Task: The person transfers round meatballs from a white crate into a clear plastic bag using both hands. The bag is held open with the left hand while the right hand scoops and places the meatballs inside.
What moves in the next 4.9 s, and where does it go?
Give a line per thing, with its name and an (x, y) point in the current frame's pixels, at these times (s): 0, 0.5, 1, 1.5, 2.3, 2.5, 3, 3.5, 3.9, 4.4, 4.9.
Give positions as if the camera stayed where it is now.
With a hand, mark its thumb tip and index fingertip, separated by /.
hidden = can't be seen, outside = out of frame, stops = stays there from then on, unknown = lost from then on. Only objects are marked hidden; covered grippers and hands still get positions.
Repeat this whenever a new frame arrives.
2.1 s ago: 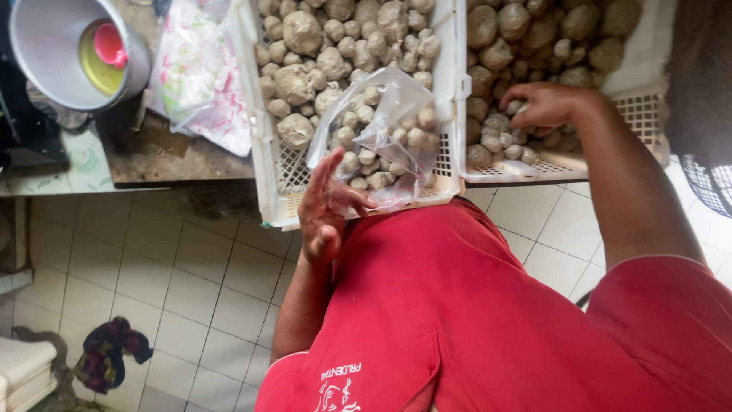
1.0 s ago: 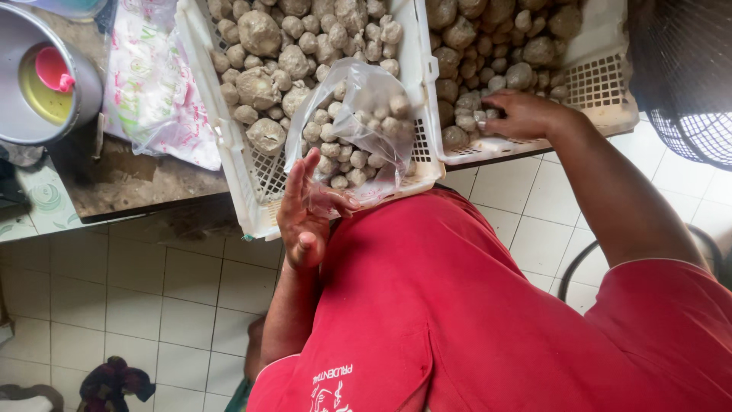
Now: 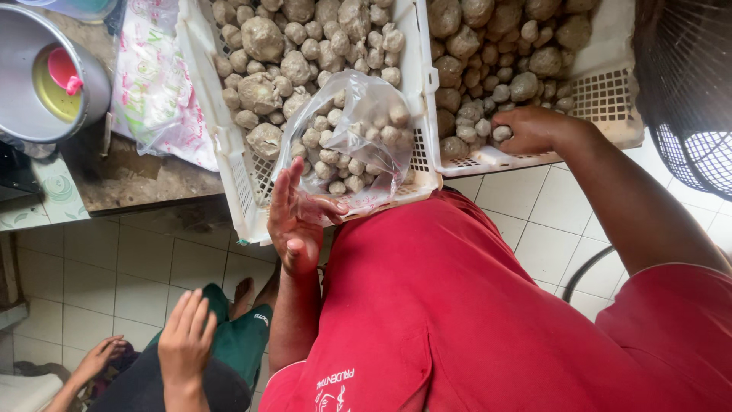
clear plastic bag of meatballs: (347, 142) (343, 148) (329, 149) (324, 154) (349, 141) (350, 141) (349, 142) (345, 142) (345, 144) (351, 142) (323, 131)
handful of small meatballs: (501, 132) (532, 86) (453, 120) (339, 154) hidden hidden hidden hidden hidden hidden hidden
handful of small meatballs: hidden hidden hidden hidden (480, 128) (487, 131) (463, 124) (508, 84) (511, 87) (516, 92) (352, 174)
right hand: (505, 151)/(495, 127) (536, 74)/(516, 64) (484, 92)/(447, 84) (342, 121)/(323, 122) (483, 141)/(481, 119) (484, 145)/(478, 131) (462, 138)/(457, 115) (491, 99)/(490, 89) (463, 93)/(467, 73) (581, 56)/(520, 57) (370, 123)/(321, 145)

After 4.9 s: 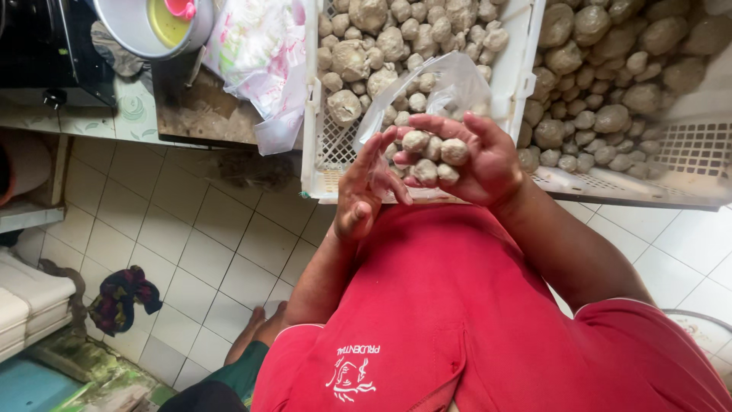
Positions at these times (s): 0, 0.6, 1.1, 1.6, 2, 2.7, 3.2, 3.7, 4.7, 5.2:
clear plastic bag of meatballs: (426, 105) (448, 127) (440, 128) (434, 128) (432, 128) (433, 125) (425, 109) (430, 128) stops
handful of small meatballs: hidden hidden hidden hidden (586, 111) (618, 119) (463, 144) hidden hidden hidden
left hand: (361, 210)/(377, 132) (364, 215)/(378, 135) (359, 212)/(370, 137) (353, 210)/(361, 133) (345, 209)/(356, 133) (353, 207)/(364, 133) (368, 204)/(380, 127) (364, 212)/(376, 132) (358, 211)/(366, 135) (356, 207)/(366, 134)
right hand: (469, 111)/(410, 121) (535, 148)/(523, 138) (553, 107)/(589, 75) (544, 108)/(570, 87) (578, 95)/(577, 90) (680, 121)/(652, 89) (518, 118)/(459, 103) (477, 117)/(476, 88) (541, 118)/(565, 97) (541, 115)/(547, 95)

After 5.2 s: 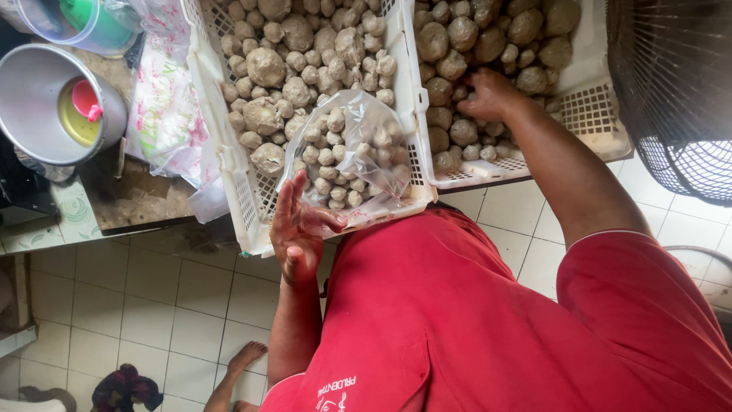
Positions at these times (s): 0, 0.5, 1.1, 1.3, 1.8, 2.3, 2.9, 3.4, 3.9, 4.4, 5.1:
clear plastic bag of meatballs: (348, 158) (346, 156) (341, 156) (345, 153) (335, 159) (309, 186) (361, 163) (354, 160) (349, 162) stops
handful of small meatballs: hidden (480, 105) (514, 91) (515, 92) (453, 125) hidden hidden hidden hidden hidden hidden
left hand: (291, 256)/(286, 181) (290, 253)/(287, 180) (287, 256)/(282, 182) (288, 253)/(286, 180) (288, 251)/(281, 175) (219, 261)/(246, 168) (328, 258)/(310, 186) (317, 254)/(304, 184) (317, 254)/(302, 186) (313, 251)/(302, 184) (296, 250)/(288, 185)
right hand: (461, 109)/(462, 89) (471, 117)/(473, 106) (543, 61)/(509, 65) (546, 80)/(518, 65) (477, 97)/(436, 93) (333, 131)/(328, 118) (514, 118)/(517, 120) (511, 100)/(511, 82) (512, 133)/(521, 98) (516, 136)/(516, 116) (543, 83)/(522, 72)

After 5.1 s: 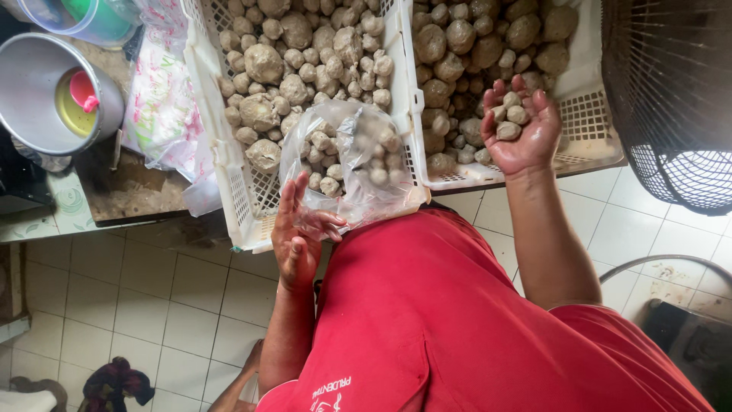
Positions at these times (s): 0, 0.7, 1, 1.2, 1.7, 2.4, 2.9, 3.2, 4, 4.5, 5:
clear plastic bag of meatballs: (349, 161) (343, 163) (332, 165) (329, 167) (319, 173) (318, 174) (342, 159) (348, 156) (338, 162) stops
handful of small meatballs: (510, 116) hidden hidden hidden (456, 116) hidden hidden hidden hidden hidden hidden
left hand: (295, 243)/(289, 179) (296, 242)/(292, 179) (294, 243)/(288, 180) (298, 242)/(293, 181) (287, 246)/(284, 181) (293, 262)/(284, 182) (319, 247)/(305, 180) (313, 247)/(300, 180) (311, 244)/(296, 182) (309, 242)/(298, 179) (305, 241)/(297, 179)
right hand: (538, 90)/(518, 79) (472, 115)/(472, 113) (463, 113)/(465, 113) (466, 99)/(468, 103) (488, 88)/(453, 80) (367, 127)/(368, 100) (510, 114)/(514, 102) (503, 143)/(512, 108) (502, 151)/(502, 143) (502, 123)/(497, 116) (499, 132)/(499, 111)

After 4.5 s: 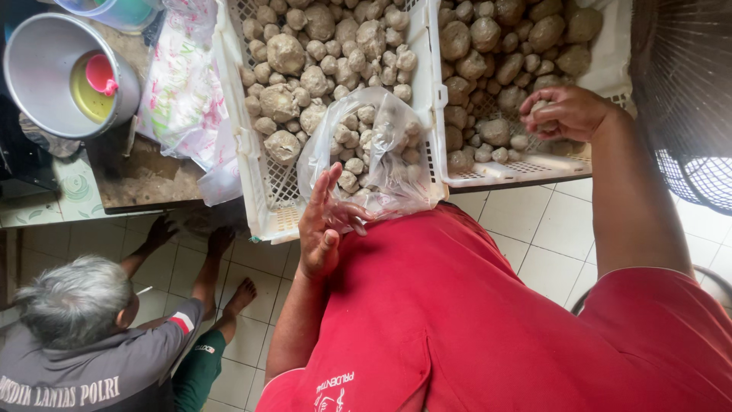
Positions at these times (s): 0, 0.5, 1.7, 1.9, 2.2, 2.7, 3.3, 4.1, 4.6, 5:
clear plastic bag of meatballs: (366, 153) (363, 155) (354, 157) (357, 156) (350, 159) (351, 159) (342, 165) (363, 156) stops
handful of small meatballs: (542, 114) (526, 120) hidden hidden (478, 94) (493, 92) hidden hidden hidden hidden
left hand: (332, 236)/(321, 171) (329, 234)/(321, 171) (307, 229)/(303, 167) (309, 232)/(304, 169) (308, 231)/(303, 170) (311, 232)/(310, 167) (306, 262)/(306, 177) (304, 237)/(305, 170) stops
right hand: (526, 121)/(520, 113) (519, 130)/(521, 108) (481, 105)/(489, 89) (487, 90)/(490, 96) (465, 103)/(471, 81) (507, 82)/(480, 72) (376, 153)/(377, 119) (499, 80)/(502, 64) (526, 106)/(532, 98) (494, 99)/(502, 76)

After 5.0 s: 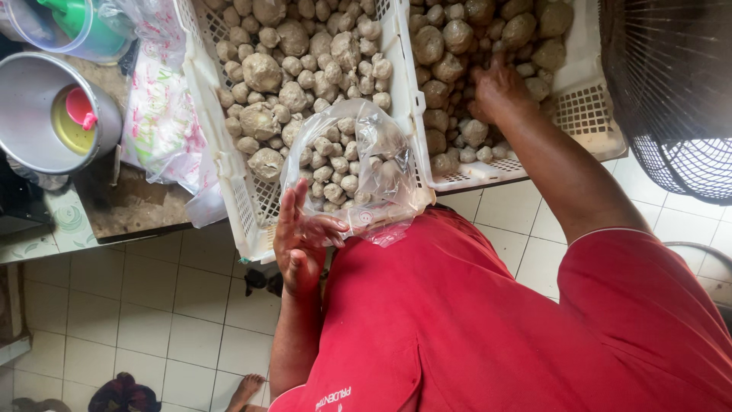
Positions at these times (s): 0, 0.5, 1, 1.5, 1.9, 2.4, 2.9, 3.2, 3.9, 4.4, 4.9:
clear plastic bag of meatballs: (351, 167) (348, 170) (345, 171) (347, 170) (343, 167) (341, 174) (317, 173) (312, 183) (337, 168) (338, 161) (343, 166)
handful of small meatballs: hidden hidden (533, 78) (508, 103) (479, 118) (439, 140) (394, 165) (343, 175) hidden hidden hidden
left hand: (292, 255)/(288, 188) (291, 256)/(289, 188) (287, 260)/(287, 190) (289, 256)/(291, 188) (288, 254)/(289, 185) (289, 258)/(288, 189) (305, 263)/(300, 185) (295, 276)/(297, 194) (295, 256)/(292, 187) (288, 254)/(283, 186) (285, 255)/(282, 188)
right hand: (477, 99)/(483, 76) (479, 96)/(481, 78) (555, 63)/(536, 53) (513, 99)/(507, 83) (474, 141)/(455, 134) (462, 145)/(451, 131) (433, 130)/(379, 138) (349, 151)/(335, 132) (487, 77)/(498, 35) (520, 122)/(534, 106) (487, 64)/(496, 15)

